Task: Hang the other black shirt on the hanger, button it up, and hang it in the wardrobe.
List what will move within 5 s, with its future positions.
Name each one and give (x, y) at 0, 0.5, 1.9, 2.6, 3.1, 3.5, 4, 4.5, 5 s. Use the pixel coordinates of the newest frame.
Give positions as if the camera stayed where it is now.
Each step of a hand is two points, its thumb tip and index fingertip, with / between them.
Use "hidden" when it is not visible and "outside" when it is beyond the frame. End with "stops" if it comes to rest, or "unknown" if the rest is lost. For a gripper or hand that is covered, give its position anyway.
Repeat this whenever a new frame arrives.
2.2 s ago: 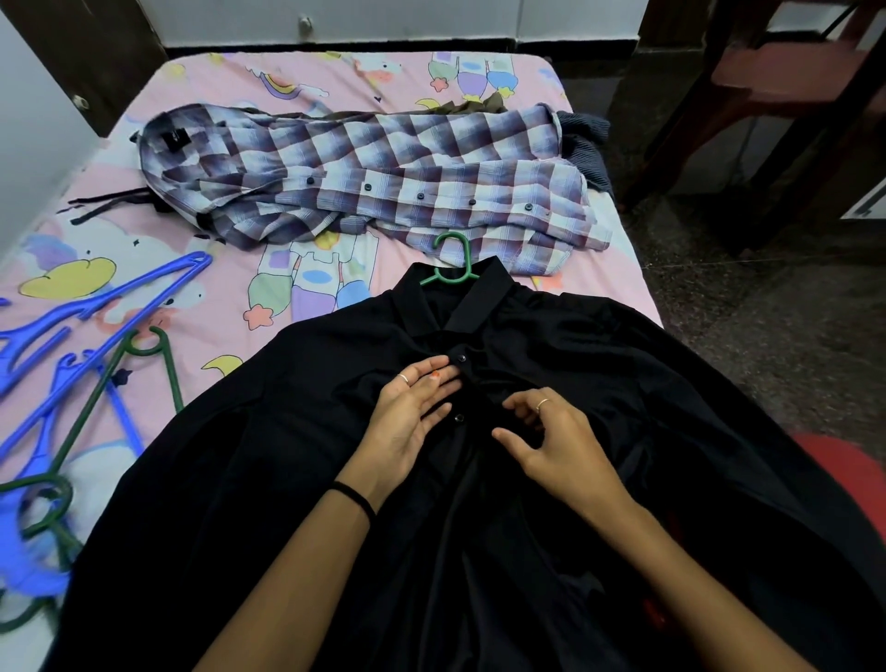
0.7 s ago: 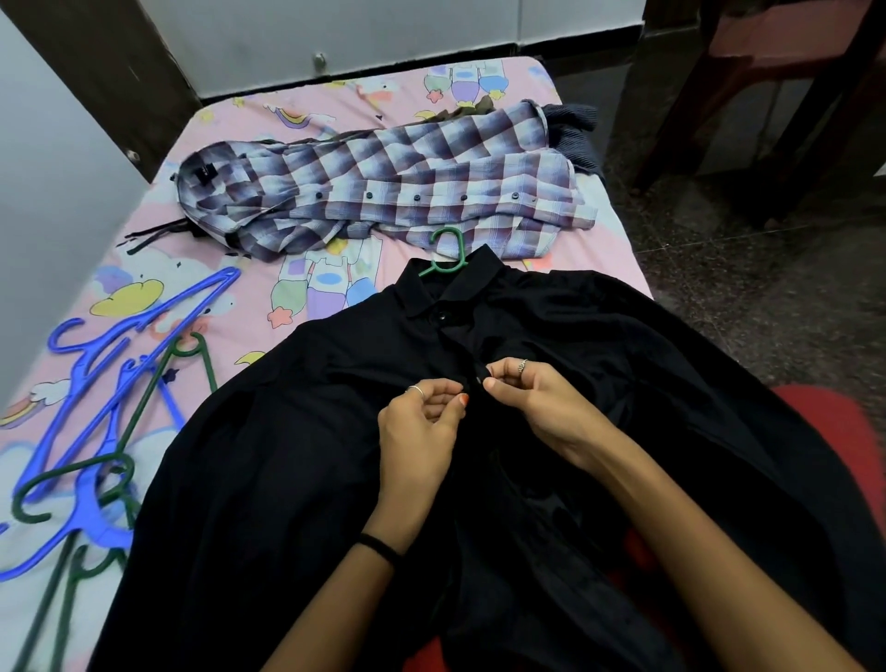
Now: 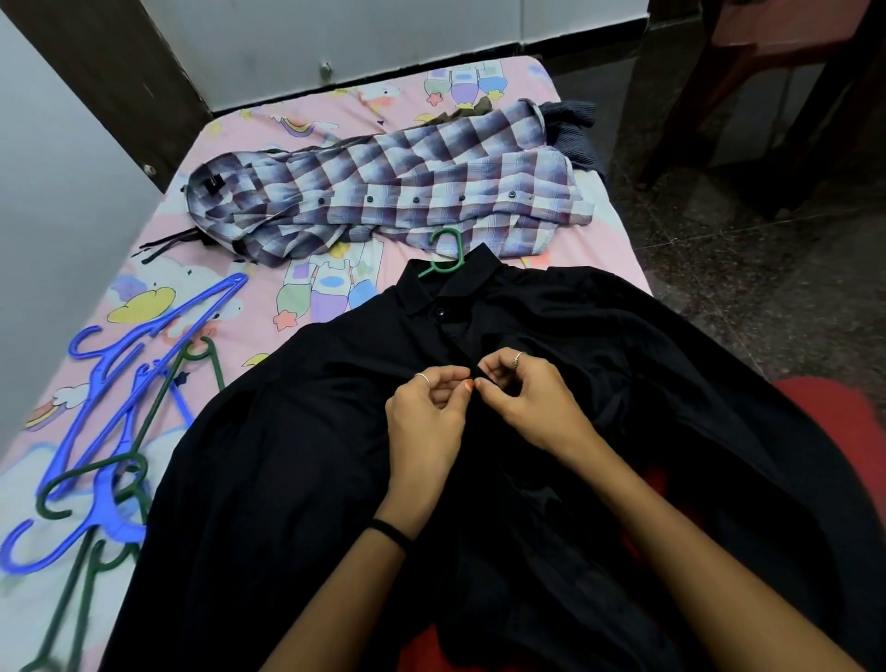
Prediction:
black button-up shirt: (473, 457) (477, 457) (484, 455) (475, 442) (476, 449) (479, 455) (476, 454) (472, 420) (470, 416)
green plastic hanger: (448, 263) (448, 263) (448, 263) (448, 263) (448, 263) (448, 263) (448, 263) (446, 254) (443, 240)
left hand: (466, 381)/(467, 370) (469, 377)/(468, 371) (481, 366)/(473, 359) (473, 307)/(470, 304) (458, 364)/(462, 388) (476, 394)/(470, 378) (456, 380)/(457, 379) (427, 226)/(425, 229) (448, 301)/(442, 312)
right hand: (475, 379)/(476, 373) (490, 365)/(476, 375) (494, 364)/(496, 362) (477, 377)/(493, 373) (490, 377)/(509, 389) (493, 380)/(504, 390) (498, 381)/(503, 400) (504, 235)/(513, 243) (507, 302)/(509, 291)

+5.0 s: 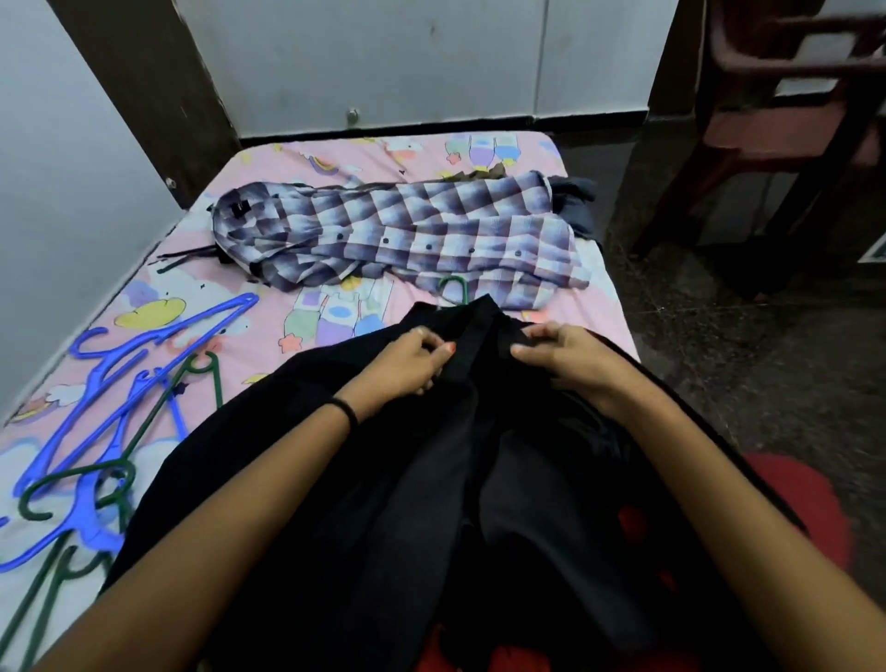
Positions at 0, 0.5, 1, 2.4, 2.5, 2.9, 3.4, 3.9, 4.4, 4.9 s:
black button-up shirt: (464, 457) (459, 484) (453, 486) (473, 515) (474, 516) (476, 520) (491, 532) (493, 539) (503, 539) (503, 535)
green plastic hanger: (455, 290) (451, 317) stops
left hand: (454, 345)/(447, 354) (430, 463)/(420, 444) (428, 409)/(426, 388) (510, 442)/(516, 433) (512, 451)/(519, 431) (520, 450)/(526, 431) (535, 466)/(544, 447) (530, 460)/(536, 443) (522, 448)/(529, 427) (515, 439)/(525, 421)
right hand: (509, 353)/(511, 343) (540, 420)/(538, 415) (556, 389)/(552, 398) (550, 458)/(533, 446) (554, 467)/(529, 441) (546, 458)/(530, 451) (539, 470)/(533, 459) (536, 450)/(552, 456) (532, 443)/(542, 447) (527, 440)/(530, 444)

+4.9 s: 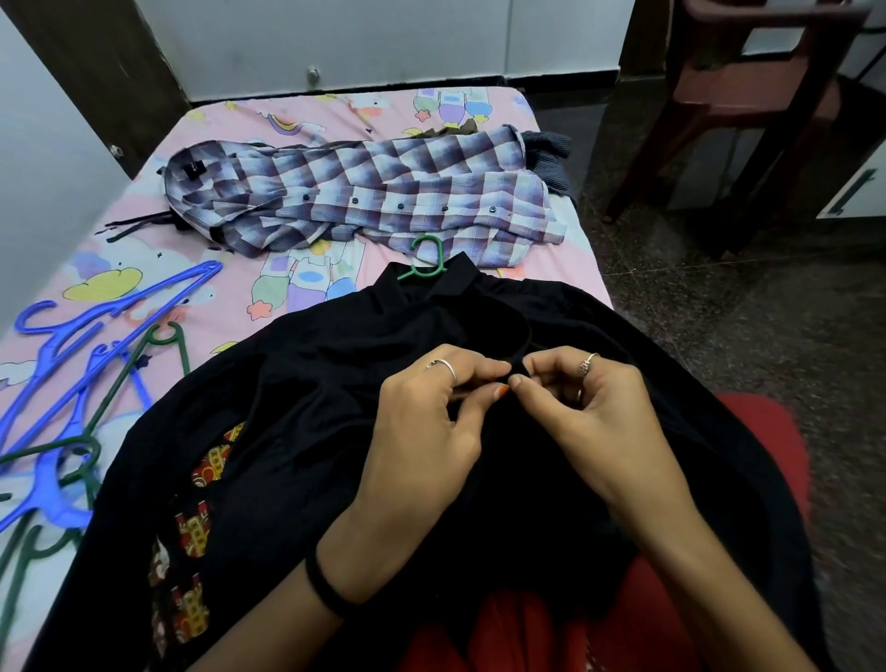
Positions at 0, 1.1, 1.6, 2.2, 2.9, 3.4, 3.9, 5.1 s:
left hand: (494, 378)/(504, 360) (503, 381)/(523, 354) (514, 386)/(522, 372) (509, 386)/(514, 378) (483, 356)/(493, 368) (479, 355)/(491, 367) (467, 347)/(478, 376) (480, 358)/(494, 370)
right hand: (506, 379)/(509, 382) (523, 385)/(530, 398) (524, 387)/(507, 371) (517, 384)/(524, 397) (484, 374)/(494, 370) (496, 372)/(499, 366) (485, 371)/(486, 357) (493, 370)/(493, 360)

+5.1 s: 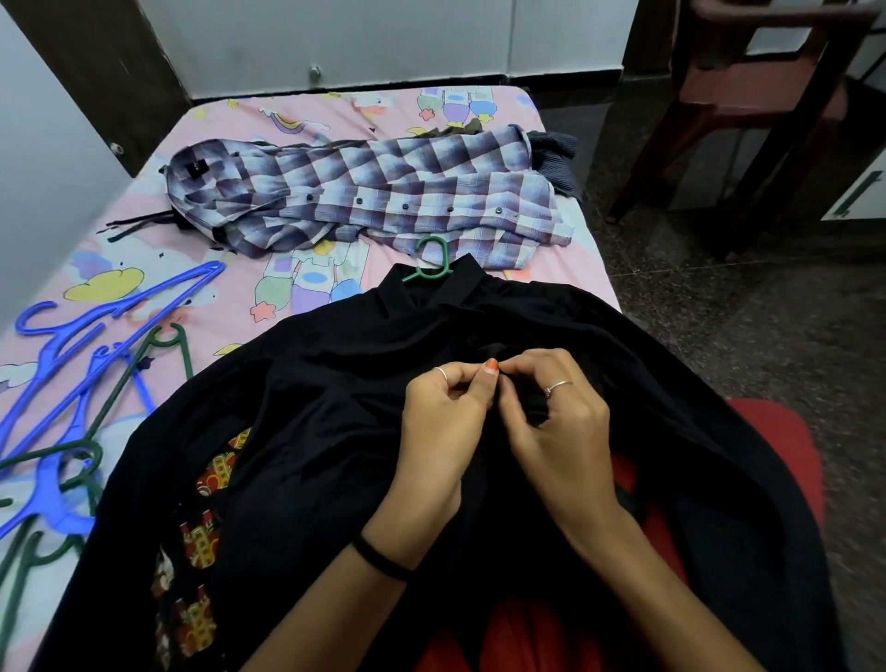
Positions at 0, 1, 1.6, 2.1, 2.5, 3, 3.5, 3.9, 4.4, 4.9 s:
black button-up shirt: (485, 471) (493, 460) (497, 456) (504, 455) (509, 451) (495, 448) (492, 445) (486, 445) (502, 453) (499, 454)
left hand: (492, 365)/(506, 377) (486, 345)/(502, 373) (496, 363)/(506, 361) (514, 372)/(515, 364) (513, 375)/(519, 366) (507, 367)/(508, 360) (503, 370)/(503, 366) (510, 382)/(511, 386) (501, 395)/(511, 402) (497, 381)/(507, 401)
right hand: (506, 377)/(505, 367) (498, 379)/(510, 363) (512, 365)/(505, 356) (515, 368)/(526, 366) (525, 363)/(521, 363) (519, 368)/(519, 359) (532, 358)/(508, 360) (519, 381)/(516, 381) (505, 403)/(510, 407) (503, 400)/(506, 394)

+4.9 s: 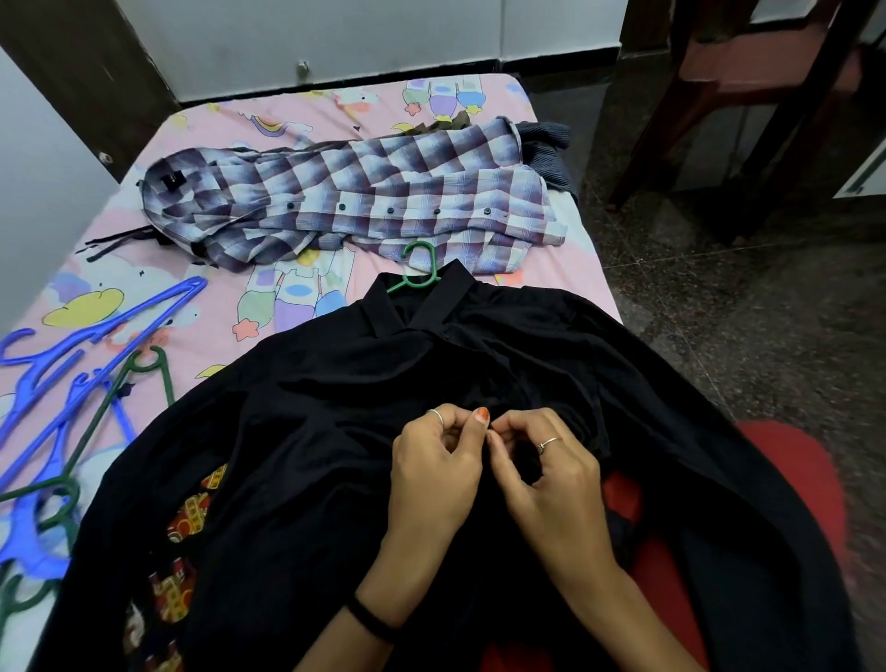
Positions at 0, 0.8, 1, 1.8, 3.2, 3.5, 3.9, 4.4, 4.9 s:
black button-up shirt: (485, 492) (448, 480) (441, 477) (443, 495) (498, 529) (502, 529) (485, 529) (492, 528) (486, 533)
left hand: (482, 409)/(492, 431) (472, 363)/(479, 383) (470, 334)/(474, 359) (429, 434)/(410, 430) (515, 459)/(524, 449) (520, 456)/(528, 448) (521, 468)/(516, 461) (514, 470)/(511, 484) (505, 483)/(507, 491)
right hand: (487, 433)/(491, 425) (486, 397)/(493, 419) (491, 434)/(493, 447) (536, 452)/(532, 459) (525, 448)/(543, 453) (522, 452)/(537, 457) (520, 470)/(525, 460) (522, 478)/(502, 469) (504, 484)/(497, 483)

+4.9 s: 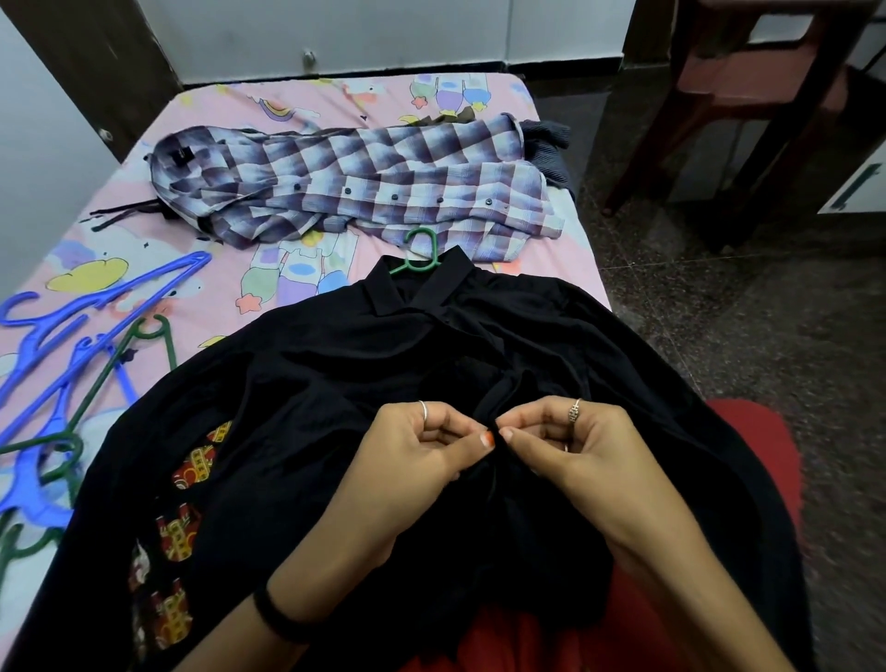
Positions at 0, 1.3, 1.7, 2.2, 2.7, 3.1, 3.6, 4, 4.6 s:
black button-up shirt: (478, 478) (438, 482) (406, 437) (397, 427) (428, 361) outside outside outside outside
green plastic hanger: (419, 260) (419, 260) (407, 251) (410, 253) (457, 125) hidden hidden outside hidden
left hand: (497, 435)/(498, 442) (461, 438)/(454, 444) (330, 284)/(321, 294) (284, 318)/(279, 318) (239, 210)/(236, 211) outside outside outside outside
right hand: (496, 436)/(490, 434) (456, 445)/(476, 440) (449, 271)/(456, 277) (445, 270)/(448, 258) (490, 154)/(502, 149) outside unknown

